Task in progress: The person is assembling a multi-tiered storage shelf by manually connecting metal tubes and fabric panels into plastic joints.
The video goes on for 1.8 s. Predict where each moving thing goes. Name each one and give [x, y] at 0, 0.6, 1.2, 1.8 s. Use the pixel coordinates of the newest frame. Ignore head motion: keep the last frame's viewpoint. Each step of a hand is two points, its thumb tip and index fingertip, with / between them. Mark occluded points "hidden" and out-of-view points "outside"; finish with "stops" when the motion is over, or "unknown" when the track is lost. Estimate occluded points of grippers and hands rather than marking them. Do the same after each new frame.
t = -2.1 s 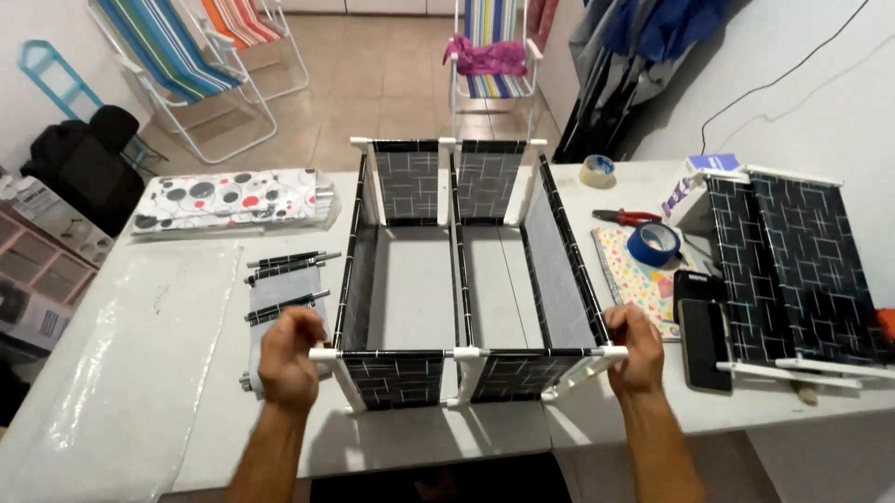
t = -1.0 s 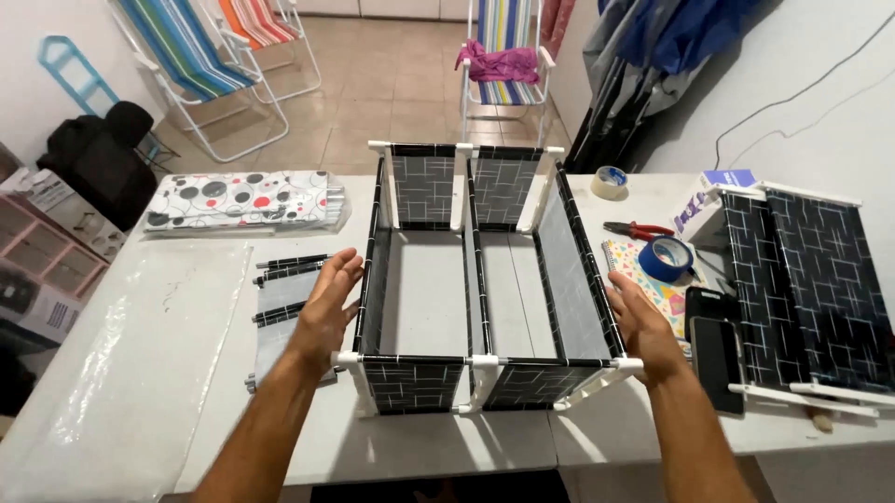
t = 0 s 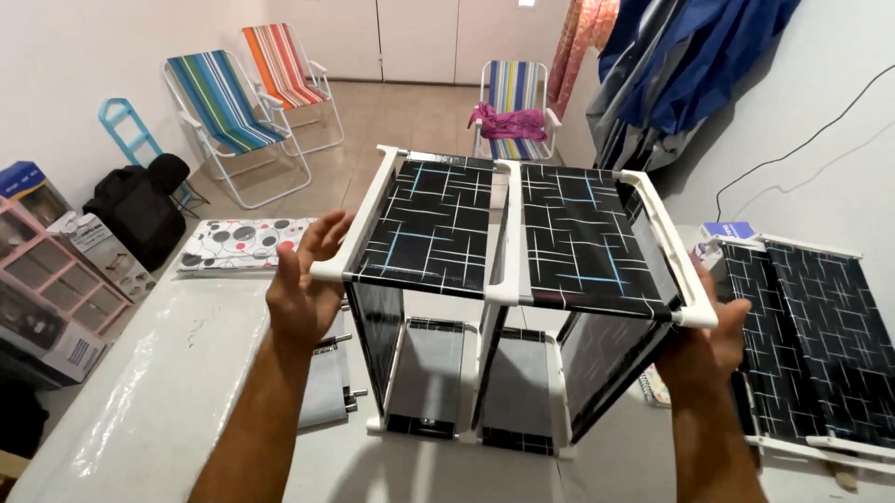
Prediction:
black patterned shelf unit with white joints: [503, 300] [503, 311] [503, 311] [505, 323]
left hand: [277, 249]/[342, 217] [278, 157]/[373, 123] [296, 183]/[371, 140] [344, 285]/[381, 244]
right hand: [741, 314]/[684, 287] [777, 224]/[681, 169] [798, 228]/[708, 167] [674, 282]/[646, 246]

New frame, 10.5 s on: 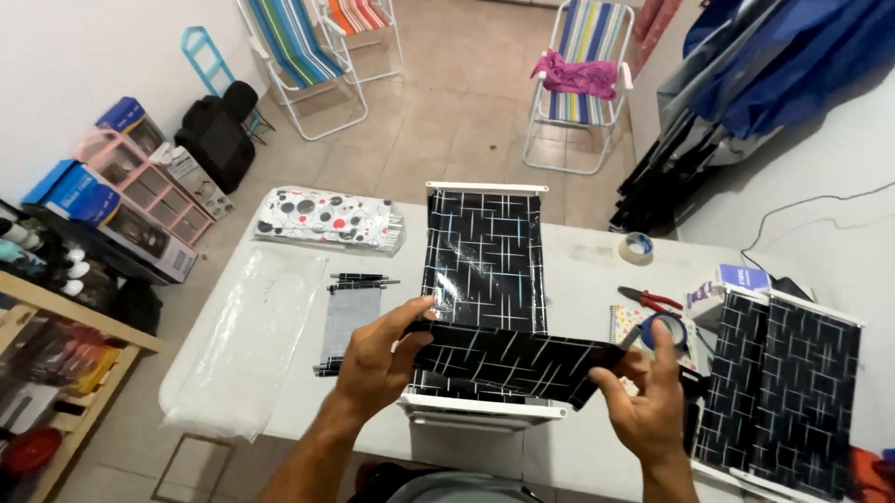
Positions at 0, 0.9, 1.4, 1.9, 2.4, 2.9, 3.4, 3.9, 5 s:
small black fabric side panel with tubes: [517, 363] [503, 381] [512, 387] [512, 388] [510, 393] [508, 397] [501, 410] [493, 403] [545, 376]
left hand: [427, 337]/[428, 303] [412, 359]/[411, 334] [413, 369]/[413, 345] [413, 367]/[408, 341] [405, 383]/[403, 366] [401, 385]/[400, 368] [393, 392]/[389, 378] [397, 393]/[381, 377] [445, 251]/[448, 251]
right hand: [597, 376]/[649, 324] [581, 398]/[615, 370] [586, 404]/[590, 393] [587, 400]/[592, 388] [586, 402]/[594, 387] [585, 409]/[592, 392] [579, 415]/[584, 404] [571, 409]/[578, 405] unknown

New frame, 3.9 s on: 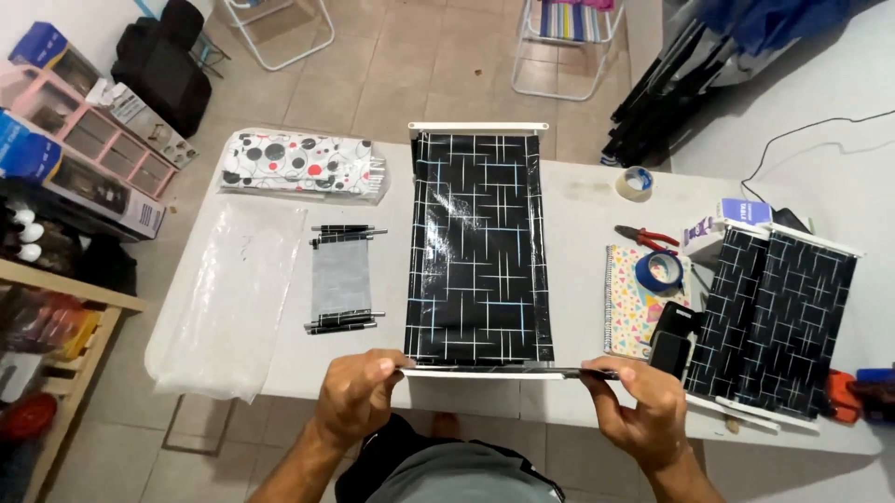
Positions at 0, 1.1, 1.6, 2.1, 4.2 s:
black patterned shelf unit with white joints: [478, 254] [489, 251] [502, 236] [536, 272] [467, 259]
small black fabric side panel with tubes: [503, 372] [547, 323] [648, 160] [663, 143] [515, 94]
small black fabric side panel with tubes: [341, 278] [341, 278] [341, 278] [341, 278] [298, 202]
left hand: [399, 367]/[383, 360] [437, 199]/[440, 198] [515, 255]/[513, 267] [559, 405]/[579, 365] [293, 173]/[314, 163]

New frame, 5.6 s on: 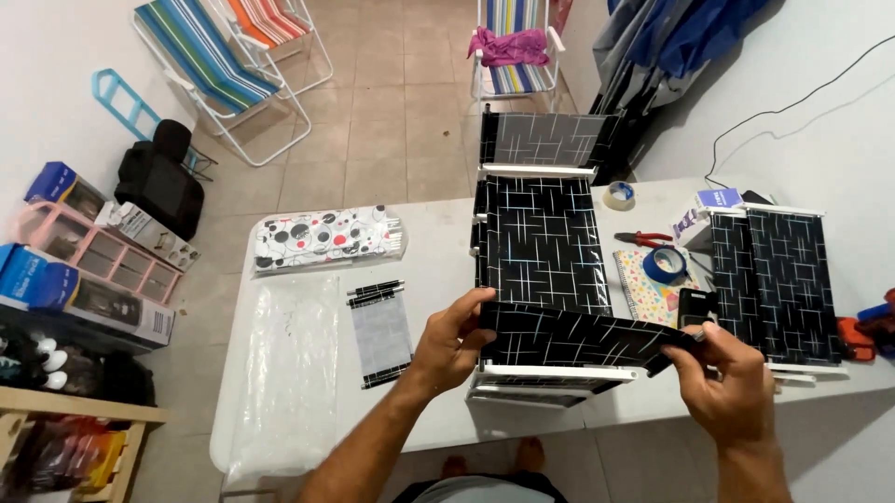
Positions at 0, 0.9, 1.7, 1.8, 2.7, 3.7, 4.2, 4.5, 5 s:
small black fabric side panel with tubes: [587, 340] [593, 366] [584, 355] stops
left hand: [487, 333]/[494, 293] [485, 361]/[496, 355] [492, 354]/[496, 339] [494, 355]/[494, 338] [488, 354]/[493, 342] [499, 360]/[506, 349] [499, 340]/[511, 308] [495, 333]/[504, 298] [457, 353]/[470, 329]
right hand: [670, 351]/[699, 326] [669, 360]/[674, 354] [659, 358]/[666, 351] [656, 360]/[662, 353] [663, 360]/[692, 356] [674, 365]/[686, 333] [689, 344]/[666, 322] [684, 344]/[668, 324] [743, 397]/[693, 372]

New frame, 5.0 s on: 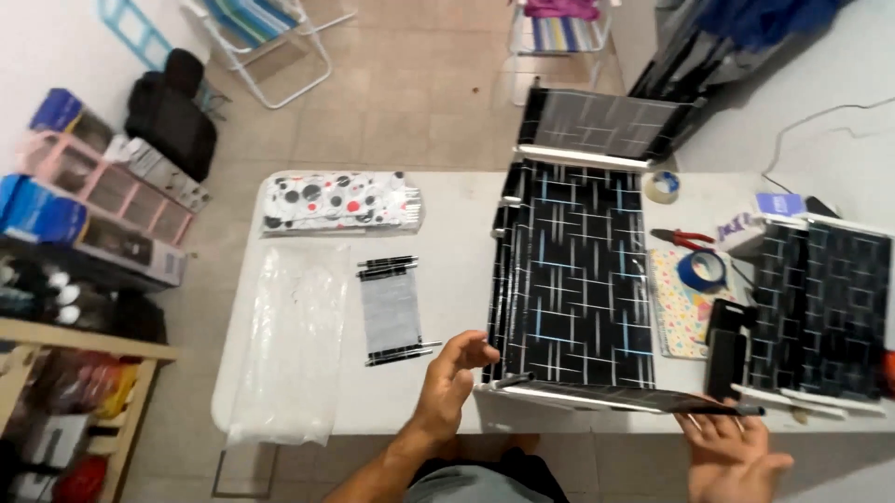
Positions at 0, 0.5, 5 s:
black fabric shelf tier with white ends: [843, 314] [843, 314] [700, 230]
left hand: [470, 371]/[487, 339] [437, 363]/[442, 360] [541, 112]/[548, 142]
right hand: [784, 452]/[724, 406] [621, 467]/[622, 458] unknown

